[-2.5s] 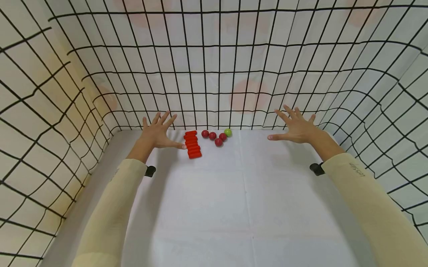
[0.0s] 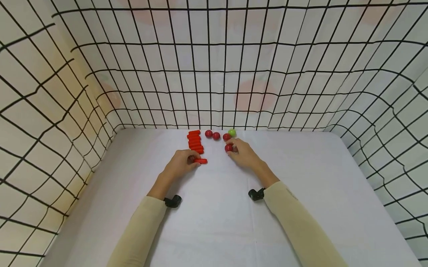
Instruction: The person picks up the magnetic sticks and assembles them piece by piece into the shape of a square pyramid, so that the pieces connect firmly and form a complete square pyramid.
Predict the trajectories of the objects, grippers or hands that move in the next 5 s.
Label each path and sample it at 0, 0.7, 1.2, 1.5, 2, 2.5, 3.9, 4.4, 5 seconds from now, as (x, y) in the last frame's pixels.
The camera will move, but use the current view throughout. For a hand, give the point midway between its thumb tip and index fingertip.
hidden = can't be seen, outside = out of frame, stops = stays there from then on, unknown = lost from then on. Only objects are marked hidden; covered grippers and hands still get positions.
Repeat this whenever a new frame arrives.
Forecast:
red magnetic ball: (229, 148) (244, 160) (240, 166) (240, 167) (242, 166) stops
red magnetic ball: (216, 136) (216, 136) (216, 136) (216, 136) (216, 136) hidden (216, 148) (220, 166) (221, 166)
red magnetic stick: (201, 161) (216, 161) (228, 166) (229, 167) stops
left hand: (204, 162) (218, 162) (229, 167) (231, 168) (230, 161) (228, 140) (220, 148) (224, 167) (224, 166)
right hand: (230, 148) (246, 161) (243, 167) stops

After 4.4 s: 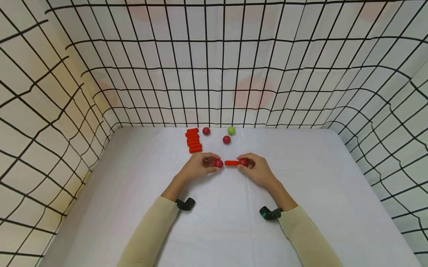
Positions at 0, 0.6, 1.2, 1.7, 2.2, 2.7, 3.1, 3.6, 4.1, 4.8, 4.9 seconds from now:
red magnetic ball: (243, 162) (243, 165) (244, 165) (246, 173) (247, 182) (241, 183) stops
red magnetic ball: (219, 164) (219, 164) (220, 164) (231, 161) (239, 161) stops
red magnetic stick: (231, 163) (231, 165) (231, 164) (239, 166) (242, 170) (240, 171) stops
red magnetic stick: (196, 151) (196, 151) (196, 151) (196, 151) (195, 151) (197, 155) (214, 157) (227, 160) stops
left hand: (222, 165) (223, 164) (222, 162) (201, 149) (196, 151) (200, 155) (216, 157) (228, 160) (228, 160) (216, 136) (214, 134)

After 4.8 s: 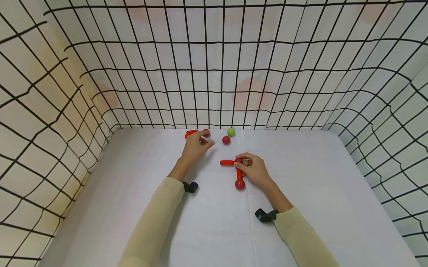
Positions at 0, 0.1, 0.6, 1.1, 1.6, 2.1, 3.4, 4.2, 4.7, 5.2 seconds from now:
red magnetic ball: (240, 185) (240, 184) (240, 185) (240, 185) (239, 184) (240, 184) (237, 187) (221, 186) (215, 182) (214, 182)
red magnetic ball: (239, 162) (239, 161) (239, 162) (239, 161) (239, 161) (238, 161) (243, 164) (246, 185) (240, 183) (239, 182)
red magnetic ball: (206, 133) (206, 133) (206, 133) (210, 138) (210, 153) (216, 162) (219, 160) (240, 163) stops
red magnetic stick: (239, 174) (239, 174) (239, 174) (239, 174) (239, 174) (240, 174) (240, 176) (233, 185) (228, 183) (227, 182)
red magnetic stick: (227, 162) (227, 163) (227, 163) (227, 163) (227, 162) (228, 163) (229, 162) (242, 173) (239, 171) (237, 170)
red magnetic stick: (195, 148) (195, 148) (195, 148) (195, 148) (195, 148) (195, 148) (194, 148) (195, 152) (202, 154) (218, 158)
left hand: (216, 138) (214, 136) (213, 132) (215, 137) (215, 154) (220, 162) (203, 150) (196, 152) (204, 154) (219, 158)

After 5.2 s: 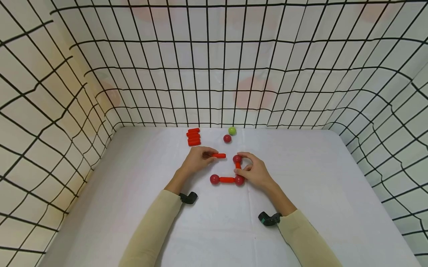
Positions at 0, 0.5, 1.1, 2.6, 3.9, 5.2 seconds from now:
red magnetic ball: (227, 139) (227, 139) (227, 139) (225, 141) (215, 158) (216, 159)
red magnetic stick: (219, 156) (227, 159) stops
left hand: (220, 156) (227, 159) (227, 159) (228, 140) (218, 158) (199, 142)

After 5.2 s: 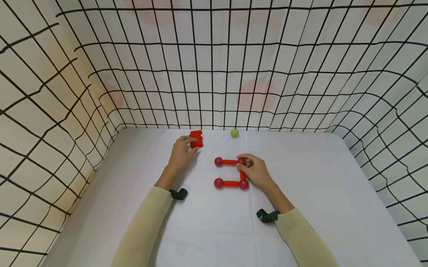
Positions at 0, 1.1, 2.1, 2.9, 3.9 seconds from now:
red magnetic stick: (197, 145) (198, 152) (218, 171) stops
left hand: (202, 144) (204, 153) (222, 170) (221, 169) (200, 144)
right hand: (240, 161) (240, 161) (240, 161) (241, 159) (240, 171)

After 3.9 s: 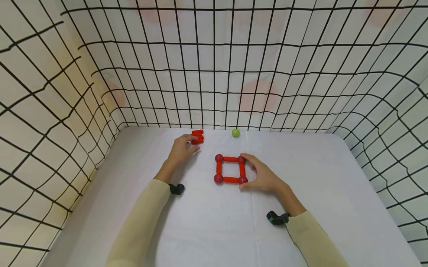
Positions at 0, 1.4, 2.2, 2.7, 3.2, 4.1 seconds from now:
red magnetic ball: (218, 179) hidden (219, 178) (227, 178) (241, 176) (242, 175)
red magnetic ball: (243, 181) hidden (244, 179) (247, 166) (241, 155) (241, 155)
red magnetic ball: (241, 160) hidden (242, 159) (230, 151) (220, 153) (220, 153)
red magnetic ball: (219, 158) hidden (220, 158) (212, 163) (217, 172) (217, 173)
red magnetic stick: (231, 179) hidden (231, 179) (237, 172) (242, 163) (242, 162)
red magnetic stick: (242, 170) hidden (243, 169) (238, 159) (230, 154) (230, 154)
red magnetic stick: (230, 159) hidden (231, 158) (221, 157) (219, 162) (219, 163)
red magnetic stick: (219, 168) hidden (220, 164) (220, 170) (229, 173) (229, 174)
red magnetic stick: (198, 142) (209, 154) (220, 172) (228, 172) (242, 170) (242, 168)
left hand: (202, 143) (212, 154) (222, 171) (217, 163) (222, 172) (206, 140)

